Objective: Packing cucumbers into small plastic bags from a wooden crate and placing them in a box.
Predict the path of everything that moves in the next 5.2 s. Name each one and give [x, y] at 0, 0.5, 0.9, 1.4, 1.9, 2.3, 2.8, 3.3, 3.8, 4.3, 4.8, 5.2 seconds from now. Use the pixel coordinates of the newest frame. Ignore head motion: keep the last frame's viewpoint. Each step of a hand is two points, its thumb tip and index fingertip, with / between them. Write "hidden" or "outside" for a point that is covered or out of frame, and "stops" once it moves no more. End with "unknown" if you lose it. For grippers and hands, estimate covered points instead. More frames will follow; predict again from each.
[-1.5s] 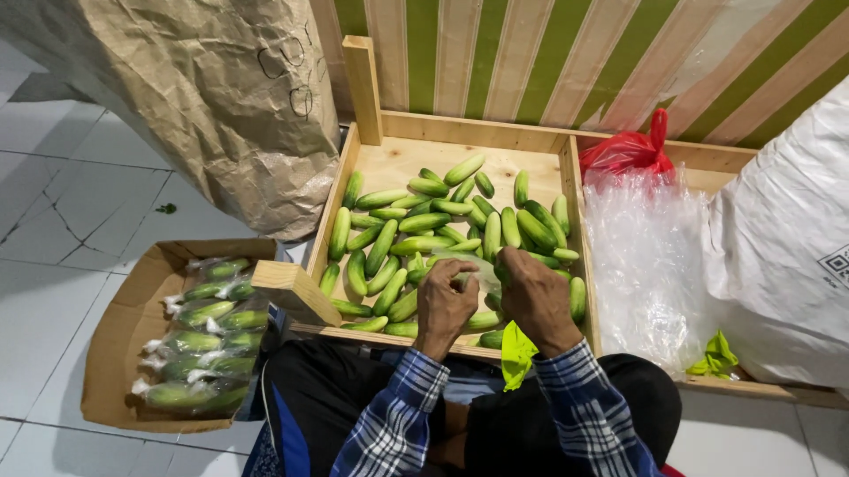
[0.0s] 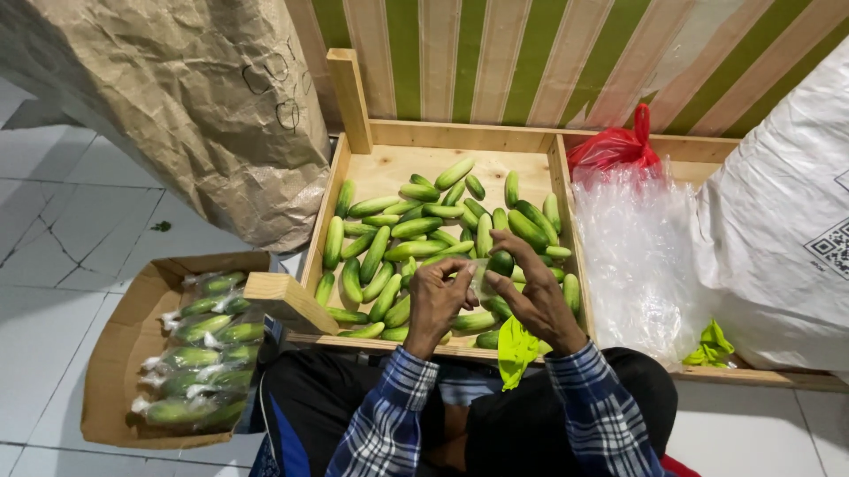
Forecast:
dark green cucumber: [499, 269] [488, 283] [482, 290] [476, 295] [476, 301] [467, 303] [469, 300] [470, 298] [472, 295] [482, 299] [486, 285] [476, 299]
left hand: [473, 267]/[479, 266] [473, 271]/[479, 267] [467, 268]/[471, 267] [466, 270]/[468, 265] [454, 267]/[469, 260] [459, 266]/[472, 256] [456, 268]/[473, 265] [458, 267]/[473, 263] [466, 270]/[471, 259] [468, 261]/[467, 260] [475, 262]/[470, 268] [479, 258]/[479, 265]
right hand: [487, 272]/[490, 249] [487, 302]/[480, 268] [497, 288]/[489, 265] [491, 290]/[479, 279] [501, 288]/[461, 274] [501, 286]/[480, 275] [508, 297]/[463, 286] [496, 294]/[495, 291] [504, 275]/[497, 269] [503, 268]/[500, 259] [494, 259]/[496, 256] [489, 259]/[481, 253]

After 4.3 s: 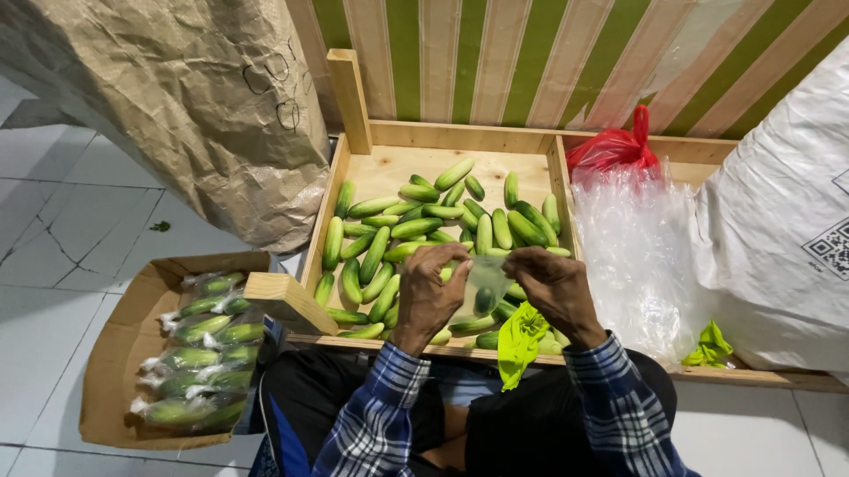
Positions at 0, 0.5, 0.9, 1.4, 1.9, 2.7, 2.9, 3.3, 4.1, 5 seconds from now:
small clear plastic bag: [486, 285] [488, 279] [480, 290] [485, 283] [483, 287] [483, 290] [487, 290] [476, 295] [479, 306] [470, 288]
dark green cucumber: [484, 299] [488, 285] [478, 299] [484, 292] hidden hidden hidden [476, 318] [478, 326] [466, 293]
left hand: [470, 261]/[468, 261] [476, 263]/[472, 268] [481, 259]/[481, 266] [473, 258]/[485, 245] [486, 273]/[496, 255] [498, 279]/[501, 266] [498, 274]/[504, 269] [475, 263]/[488, 273] [485, 272]/[493, 286] [468, 255]/[477, 249]
right hand: [505, 268]/[502, 260] [496, 259]/[498, 257] [491, 260]/[483, 253] [499, 261]/[498, 248] [488, 262]/[487, 247] [497, 261]/[495, 255] [499, 261]/[500, 254] [496, 275]/[489, 248] [483, 284]/[481, 264] [485, 262]/[487, 254]

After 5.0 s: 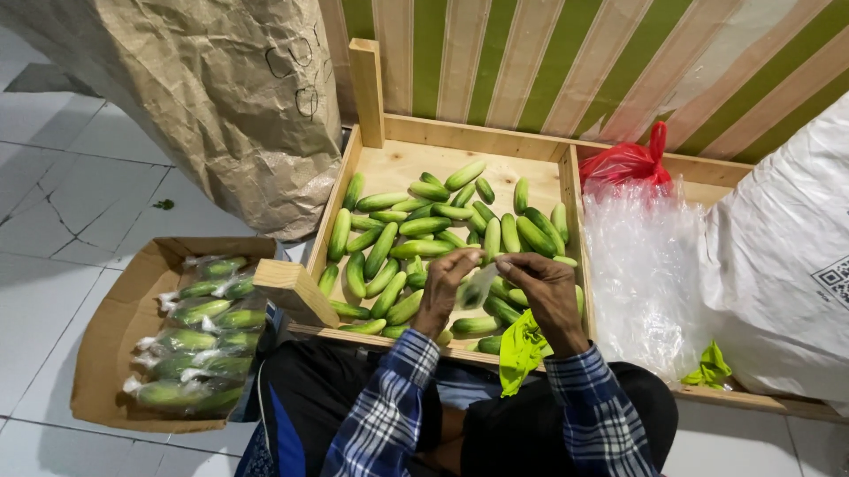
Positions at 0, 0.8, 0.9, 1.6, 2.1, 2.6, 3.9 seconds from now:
small clear plastic bag: [478, 288] [460, 309] [458, 307] [459, 312] [445, 324] [442, 317] [438, 328]
dark green cucumber: [474, 293] [455, 294] [453, 294] [462, 306] [452, 314] [444, 321] hidden
left hand: [477, 255]/[486, 249] [462, 295]/[473, 291] [462, 297]/[470, 298] [452, 303]/[449, 315] [440, 305]/[443, 300] [433, 307]/[436, 303] [435, 323]/[430, 323]
right hand: [496, 262]/[499, 254] [471, 319]/[474, 312] [472, 329]/[470, 322] [454, 329]/[455, 326] [441, 309]/[438, 301] [445, 302]/[443, 300] [437, 319]/[437, 314]

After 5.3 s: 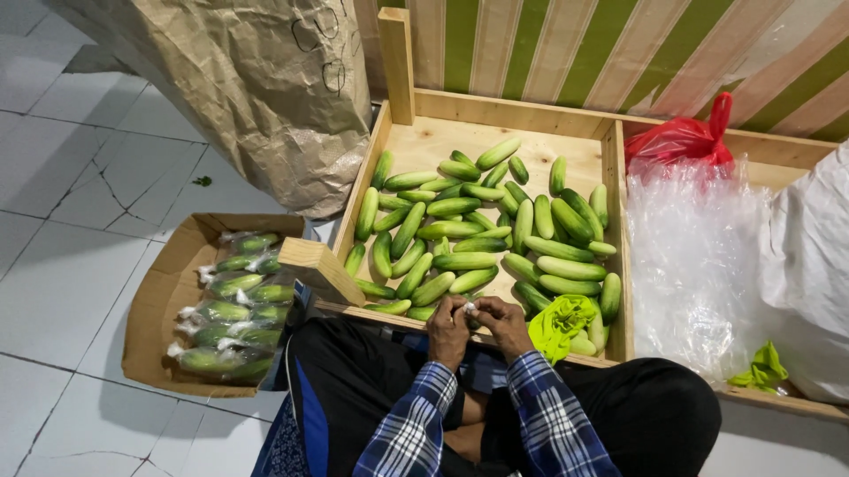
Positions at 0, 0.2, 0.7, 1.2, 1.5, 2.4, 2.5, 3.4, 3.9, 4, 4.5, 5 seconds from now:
small clear plastic bag: [471, 314] [471, 314] [477, 314] [473, 307] [477, 306] [480, 303] [481, 303] [477, 302] [479, 300] [476, 302] [470, 282] [480, 277]
dark green cucumber: hidden hidden [478, 319] hidden hidden hidden hidden hidden hidden [479, 304] [476, 288] [482, 282]
left hand: [461, 306]/[463, 302] [463, 308]/[464, 304] [469, 302]/[468, 300] [467, 292]/[463, 287] [472, 297]/[468, 292] [472, 292]/[475, 290] [470, 292]/[473, 291] [462, 291]/[464, 292] [474, 286]/[470, 280] [472, 285]/[468, 279] [449, 264]/[448, 260] [466, 269]/[455, 241]
right hand: [470, 312]/[470, 306] [471, 314]/[471, 308] [482, 306]/[475, 305] [471, 313]/[474, 299] [474, 309]/[475, 300] [478, 297]/[477, 288] [476, 300]/[480, 285] [480, 300]/[489, 286] [476, 297]/[485, 284] [467, 317]/[474, 283] [467, 305]/[471, 273] [484, 274]/[485, 291]

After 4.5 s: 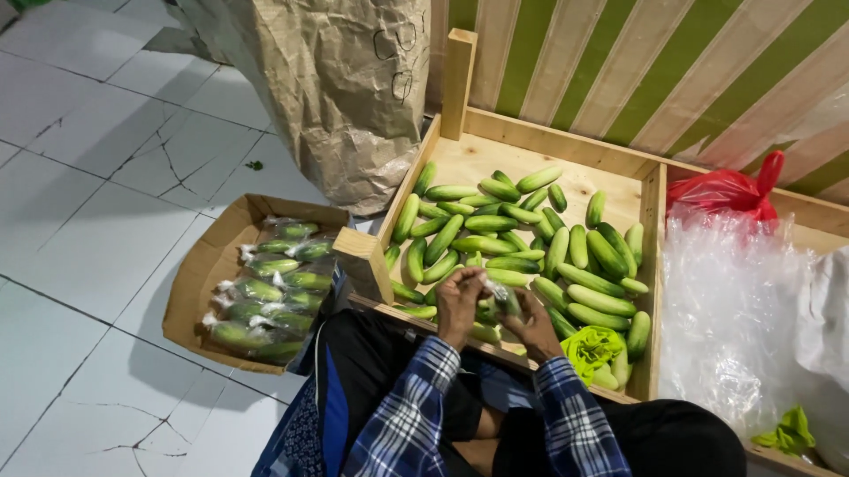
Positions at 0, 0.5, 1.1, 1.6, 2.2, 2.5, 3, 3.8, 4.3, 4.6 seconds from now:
small clear plastic bag: [501, 297] [517, 292] [506, 267] [460, 240] [311, 244] [267, 251] [270, 258] [319, 262] [321, 265] [325, 269]
dark green cucumber: [507, 303] [518, 297] [498, 275] [456, 229] [308, 252] [263, 260] [270, 266] [318, 267] [320, 270] [324, 272]
left hand: [485, 276]/[483, 272] [507, 282]/[497, 254] [483, 250]/[479, 243] [431, 244]/[423, 223] [272, 245]/[266, 229] [234, 244]/[221, 233] [236, 252]/[229, 251] [302, 259]/[294, 265] [304, 269]/[294, 259] [307, 274]/[312, 265]
right hand: [495, 319]/[503, 289] [521, 290]/[519, 307] [522, 291]/[522, 258] [497, 259]/[486, 238] [354, 266]/[358, 241] [308, 275]/[309, 246] [301, 277]/[309, 258] [335, 290]/[336, 277] [327, 289]/[332, 273] [327, 291]/[334, 275]

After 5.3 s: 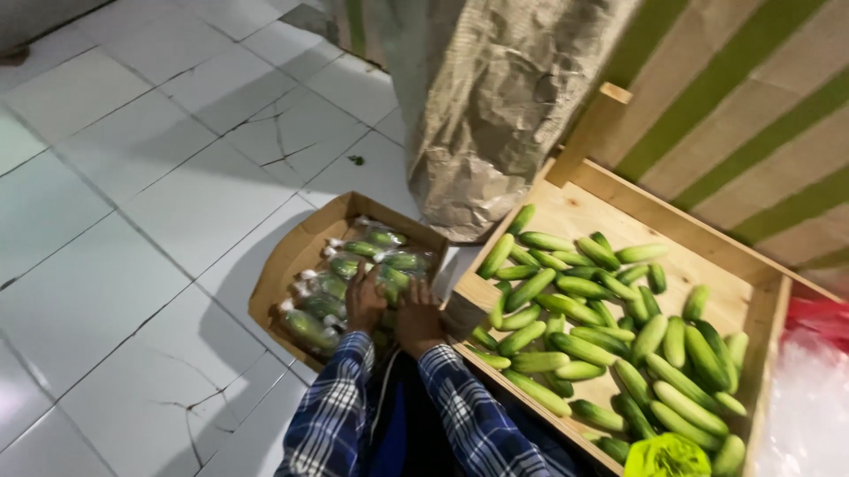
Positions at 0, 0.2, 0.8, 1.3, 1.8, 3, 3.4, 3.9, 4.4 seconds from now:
light green cucumber: [580, 350] [580, 350] [580, 350] [580, 350] hidden [592, 349] [612, 358] [633, 386] [606, 364]
neon yellow-green cloth: [667, 458] [667, 458] [667, 458] [667, 458] [667, 458] [667, 458] [667, 458] [628, 466] [734, 440]
left hand: [382, 284]/[379, 264] [379, 285]/[384, 275] [419, 315]/[420, 319] [529, 333]/[532, 315] [548, 319]/[555, 294] [605, 345]/[611, 323] [629, 362]/[627, 344] [640, 375]/[651, 357] [611, 350]/[625, 345]
right hand: [394, 307]/[399, 294] [394, 309]/[396, 296] [423, 355]/[427, 346] [534, 343]/[532, 329] [570, 318]/[573, 298] [618, 334]/[607, 330] [667, 425]/[683, 406] [642, 434]/[642, 431] [724, 440]/[745, 417]

